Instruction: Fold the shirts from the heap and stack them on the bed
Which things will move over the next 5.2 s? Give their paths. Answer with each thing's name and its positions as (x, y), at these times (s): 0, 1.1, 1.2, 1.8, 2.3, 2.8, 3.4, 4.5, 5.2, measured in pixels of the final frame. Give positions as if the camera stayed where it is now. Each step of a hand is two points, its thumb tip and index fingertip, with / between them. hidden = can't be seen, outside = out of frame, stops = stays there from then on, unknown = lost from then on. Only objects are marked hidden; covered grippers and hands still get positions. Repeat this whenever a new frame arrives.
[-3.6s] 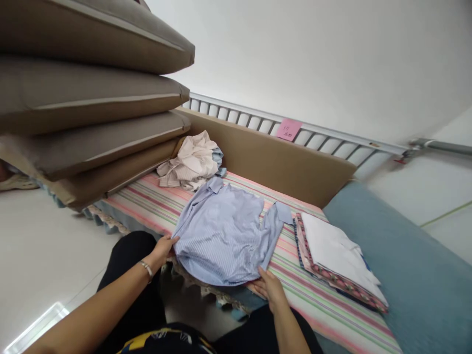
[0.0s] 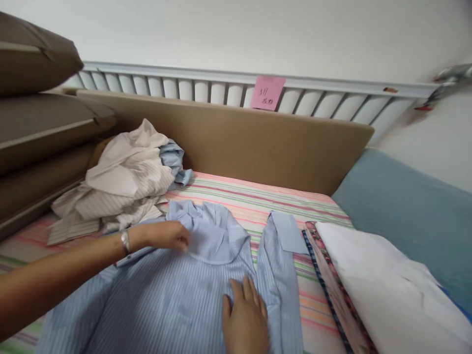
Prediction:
light blue striped shirt: (181, 305) (198, 292) (197, 292) (198, 295) (191, 301) (189, 295) (197, 294) (192, 288) (185, 309)
left hand: (184, 252)/(185, 252) (216, 199)/(219, 198) (229, 212)/(224, 213) (249, 214)/(249, 216) (236, 280)/(237, 274) (236, 224)/(239, 215) (245, 214)/(247, 216) (172, 201)/(169, 199) (127, 258)/(133, 245)
right hand: (230, 296)/(232, 281) (230, 294)/(229, 280) (231, 295)/(229, 280) (233, 292)/(229, 276) (217, 300)/(215, 279) (219, 298)/(215, 280) (220, 298)/(213, 280) (217, 297)/(215, 281) (218, 294)/(224, 273)

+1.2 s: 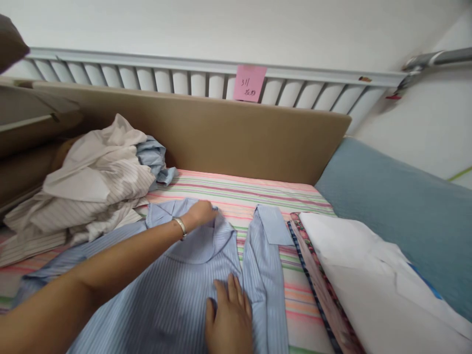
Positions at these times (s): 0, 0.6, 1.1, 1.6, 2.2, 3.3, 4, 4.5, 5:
light blue striped shirt: (181, 300) (180, 304) (172, 312) (171, 305) (180, 301) (177, 294) (167, 320) (162, 346) (165, 327)
left hand: (214, 210)/(209, 212) (234, 211)/(235, 213) (219, 283)/(222, 275) (221, 223)/(224, 213) (231, 211)/(233, 212) (154, 203)/(151, 201) (100, 272)/(107, 256) outside (83, 234)/(102, 224)
right hand: (216, 298)/(215, 282) (217, 295)/(214, 278) (202, 306)/(200, 283) (203, 303)/(200, 283) (204, 303)/(198, 284) (202, 301)/(201, 285) (203, 298)/(209, 275) (202, 305)/(208, 281) (203, 301)/(208, 279)

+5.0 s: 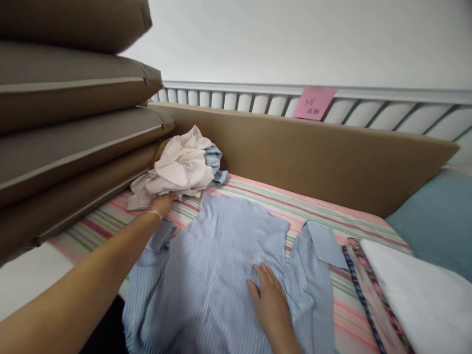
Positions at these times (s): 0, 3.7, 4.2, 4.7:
light blue striped shirt: (221, 285) (204, 312) (197, 275) (183, 261)
left hand: (172, 203)/(181, 200) (223, 263)/(230, 252) (227, 275)/(231, 271) (214, 258)/(225, 258)
right hand: (253, 279)/(255, 266) (238, 282)/(237, 277) unknown

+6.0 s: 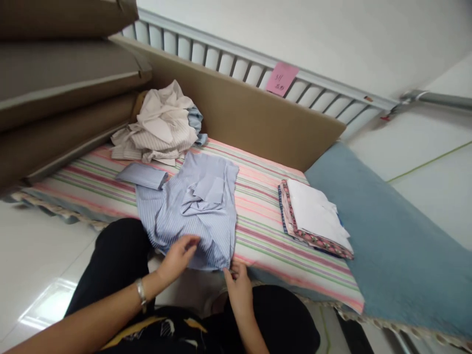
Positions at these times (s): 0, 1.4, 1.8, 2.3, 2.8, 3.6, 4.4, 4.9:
light blue striped shirt: (193, 211) (196, 216) (197, 217) (201, 216) (204, 213) (197, 219) (207, 219) (209, 222)
left hand: (195, 243)/(199, 235) (203, 240)/(203, 238) (211, 206)/(216, 203) (220, 186)/(222, 180) (167, 165)/(165, 164) (130, 152)/(125, 154) (183, 113)/(172, 113) (206, 113)/(193, 114)
right hand: (226, 266)/(230, 264) (239, 256)/(237, 254) (225, 224)/(226, 212) (215, 224)/(221, 211) (219, 221)/(220, 212) (219, 223)/(224, 212) (218, 231)/(215, 234) (202, 217)/(209, 213)

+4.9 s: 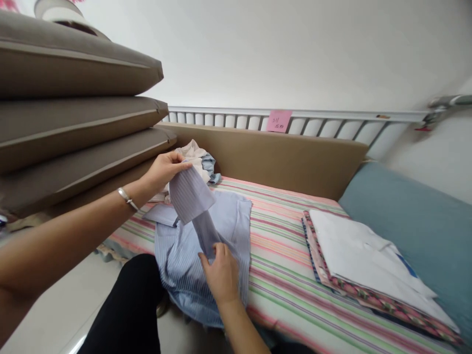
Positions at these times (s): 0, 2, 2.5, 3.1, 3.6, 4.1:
light blue striped shirt: (204, 254) (213, 242) (211, 236) (213, 242) (209, 247) (204, 254)
left hand: (193, 165)/(186, 167) (237, 195)/(233, 194) (240, 188)/(235, 188) (249, 213)/(247, 203) (227, 288)/(236, 270) (158, 271)/(153, 264)
right hand: (205, 252)/(212, 248) (242, 245)/(237, 233) (246, 247)/(239, 238) (245, 250)/(240, 242) (244, 246)/(243, 242) (250, 283)/(255, 274)

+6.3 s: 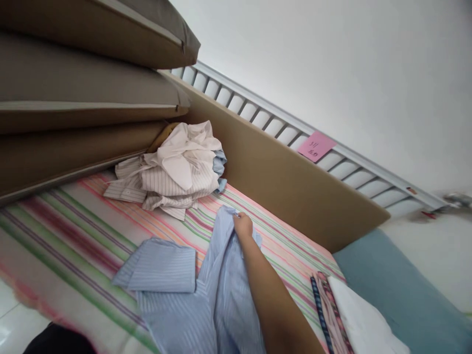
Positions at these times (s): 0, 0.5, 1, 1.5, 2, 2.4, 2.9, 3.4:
light blue striped shirt: (225, 300) (227, 303) (224, 320) outside outside outside (233, 348) (229, 344)
right hand: (235, 216)/(234, 216) (241, 222)/(242, 218) (147, 290)/(145, 263) (277, 267)/(269, 248) (377, 307)/(339, 267) (400, 353)/(360, 314) outside outside

